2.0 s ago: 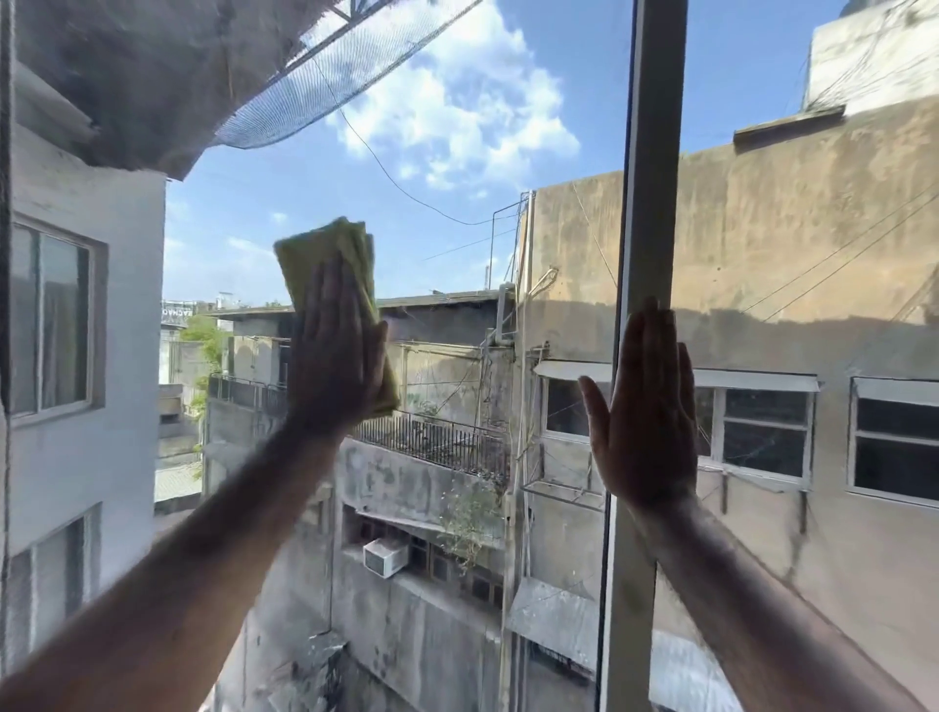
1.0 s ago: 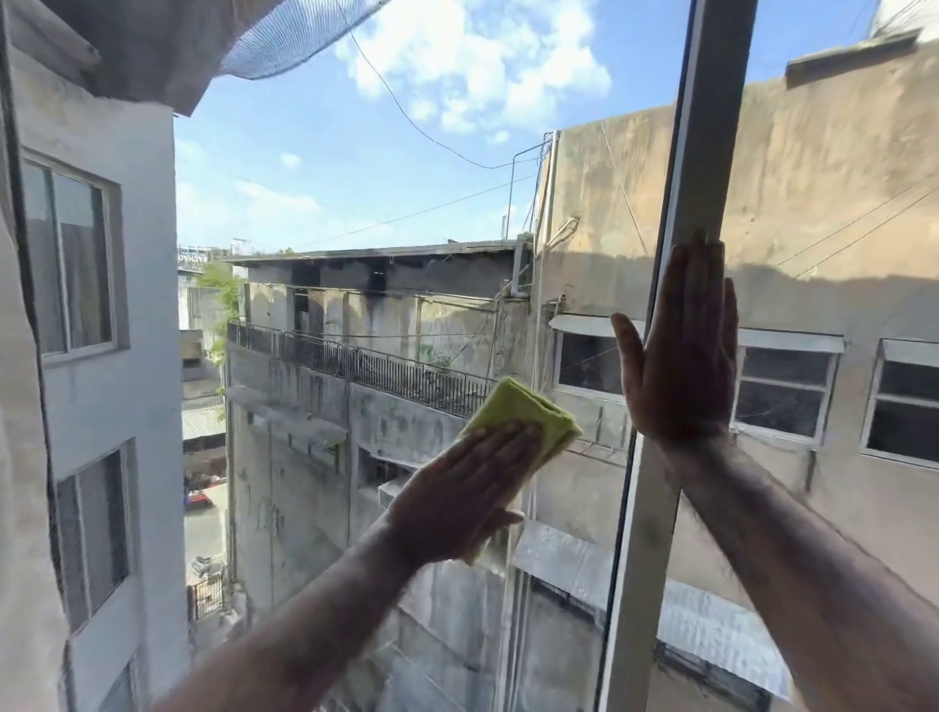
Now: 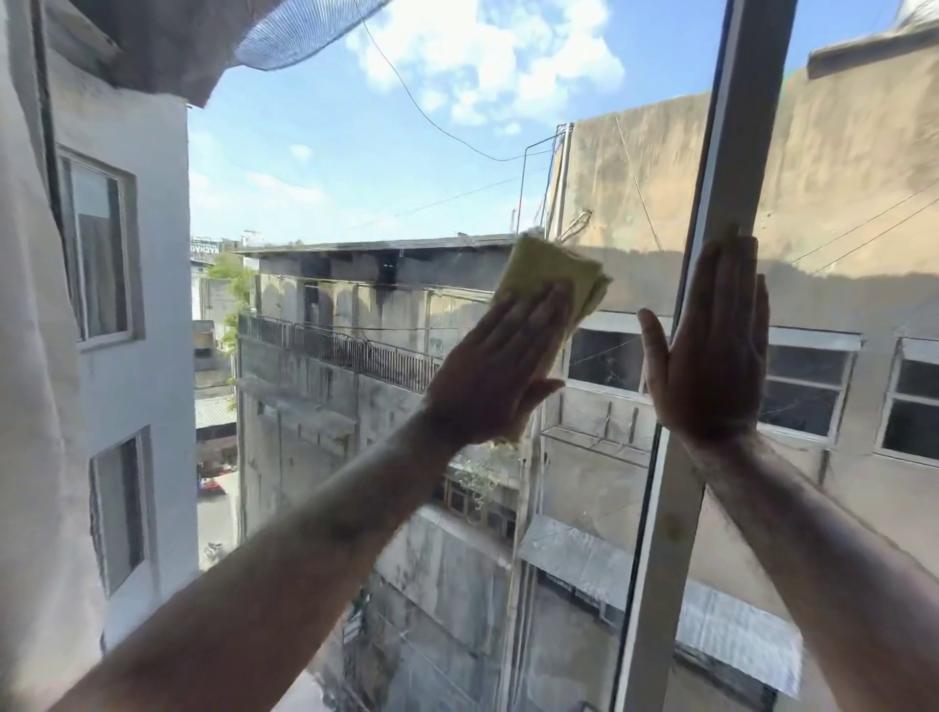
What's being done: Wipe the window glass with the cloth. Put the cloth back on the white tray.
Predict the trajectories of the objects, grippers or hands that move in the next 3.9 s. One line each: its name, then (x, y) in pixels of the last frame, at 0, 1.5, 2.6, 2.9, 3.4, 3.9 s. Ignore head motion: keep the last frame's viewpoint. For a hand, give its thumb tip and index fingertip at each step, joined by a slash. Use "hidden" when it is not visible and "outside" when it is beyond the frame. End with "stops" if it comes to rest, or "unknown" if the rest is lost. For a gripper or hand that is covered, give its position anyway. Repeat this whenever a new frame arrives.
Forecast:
green folded cloth: (536, 326) (418, 407) (502, 324) (503, 332) (523, 306) (456, 556)
left hand: (558, 367)/(553, 297) (450, 441)/(434, 376) (468, 276)/(486, 219) (477, 272)/(494, 233) (472, 269)/(435, 244) (376, 548)/(386, 553)
right hand: (652, 304)/(731, 245) (655, 299)/(733, 242) (652, 299)/(729, 243) (644, 310)/(728, 251) (586, 366)/(589, 350) (544, 556)/(534, 558)

